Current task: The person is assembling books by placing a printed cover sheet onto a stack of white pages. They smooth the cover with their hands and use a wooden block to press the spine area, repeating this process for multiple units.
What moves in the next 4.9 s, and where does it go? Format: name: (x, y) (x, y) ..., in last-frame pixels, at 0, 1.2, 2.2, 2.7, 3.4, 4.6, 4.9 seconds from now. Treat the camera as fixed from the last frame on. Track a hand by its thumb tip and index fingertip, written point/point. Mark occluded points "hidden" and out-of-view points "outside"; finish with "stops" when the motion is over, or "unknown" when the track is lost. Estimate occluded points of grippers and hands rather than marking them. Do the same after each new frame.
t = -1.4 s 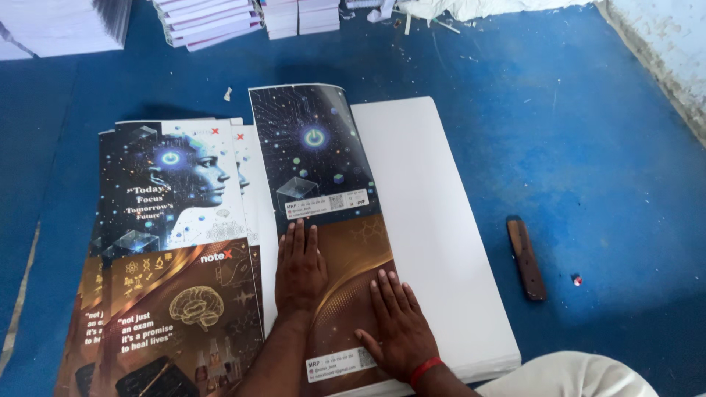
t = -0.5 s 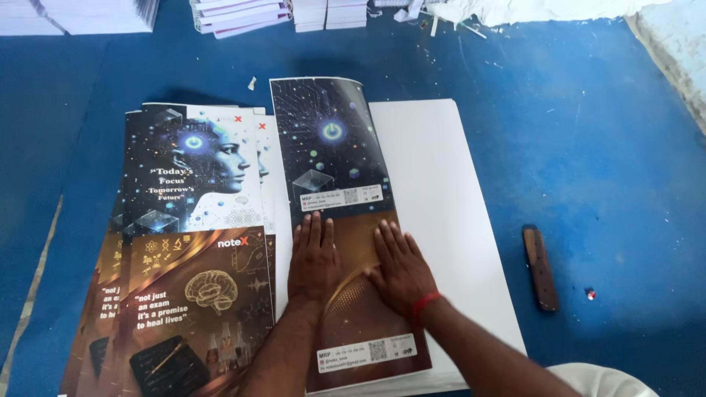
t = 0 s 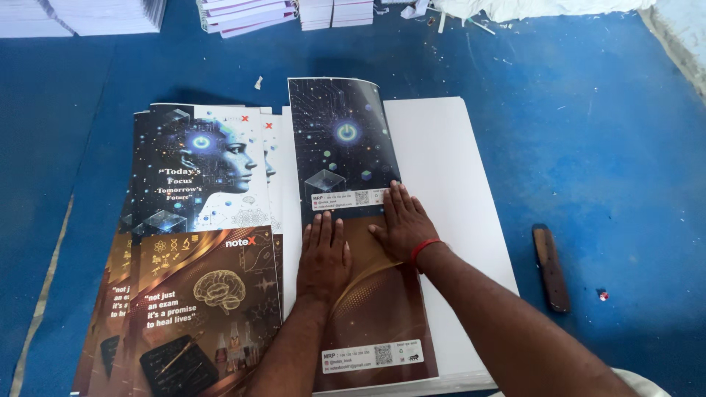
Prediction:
dark wooden block: (550, 268) (547, 258) (519, 229) (412, 255) (409, 194) (401, 150) (400, 144)
left hand: (347, 244)/(338, 219) (368, 239)/(372, 211) stops
right hand: (371, 227)/(389, 189) (528, 258)/(526, 245) (510, 229)/(516, 224) (414, 259)/(411, 248) (414, 205)/(410, 196) (407, 164)/(405, 157) (407, 158)/(406, 153)

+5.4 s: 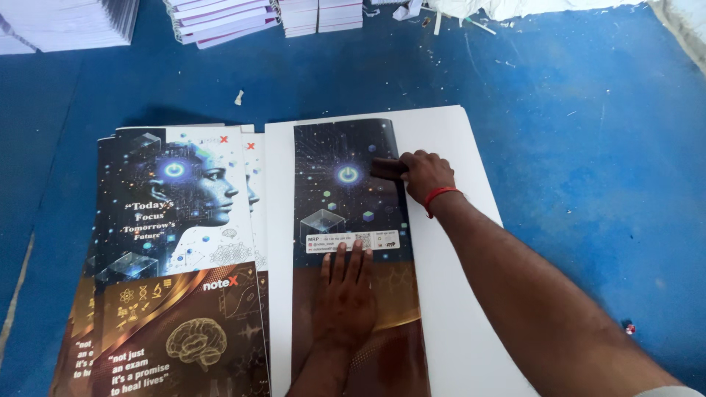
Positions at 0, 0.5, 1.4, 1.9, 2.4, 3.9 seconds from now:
dark wooden block: (397, 171) (395, 158) (394, 137) (395, 134) (396, 125) (414, 207)
right hand: (406, 175)/(405, 168) (400, 163)/(401, 156) (398, 141)/(400, 132) (399, 136)/(404, 130) (397, 131)/(405, 127) (426, 210)/(418, 200)

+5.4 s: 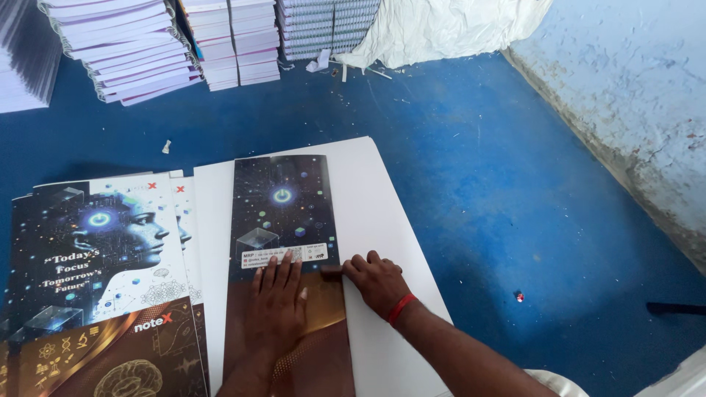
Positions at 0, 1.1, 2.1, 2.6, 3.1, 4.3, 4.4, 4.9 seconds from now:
folded blue and brown printed cover sheet: (285, 276) (280, 268) (278, 274) (278, 270) (277, 272) (285, 296) (287, 294) (280, 294)
dark wooden block: (346, 272) (351, 293) (365, 372) (367, 389) (373, 393) outside outside outside
left hand: (303, 290)/(296, 261) (300, 281)/(289, 251) (302, 281)/(287, 253) (305, 278)/(286, 251) (303, 280)/(286, 253) (363, 395)/(337, 339) outside/(334, 345) (352, 396)/(329, 337)
right hand: (361, 275)/(351, 268) (364, 297)/(354, 289) (371, 375)/(360, 365) outside/(360, 393) outside outside outside outside

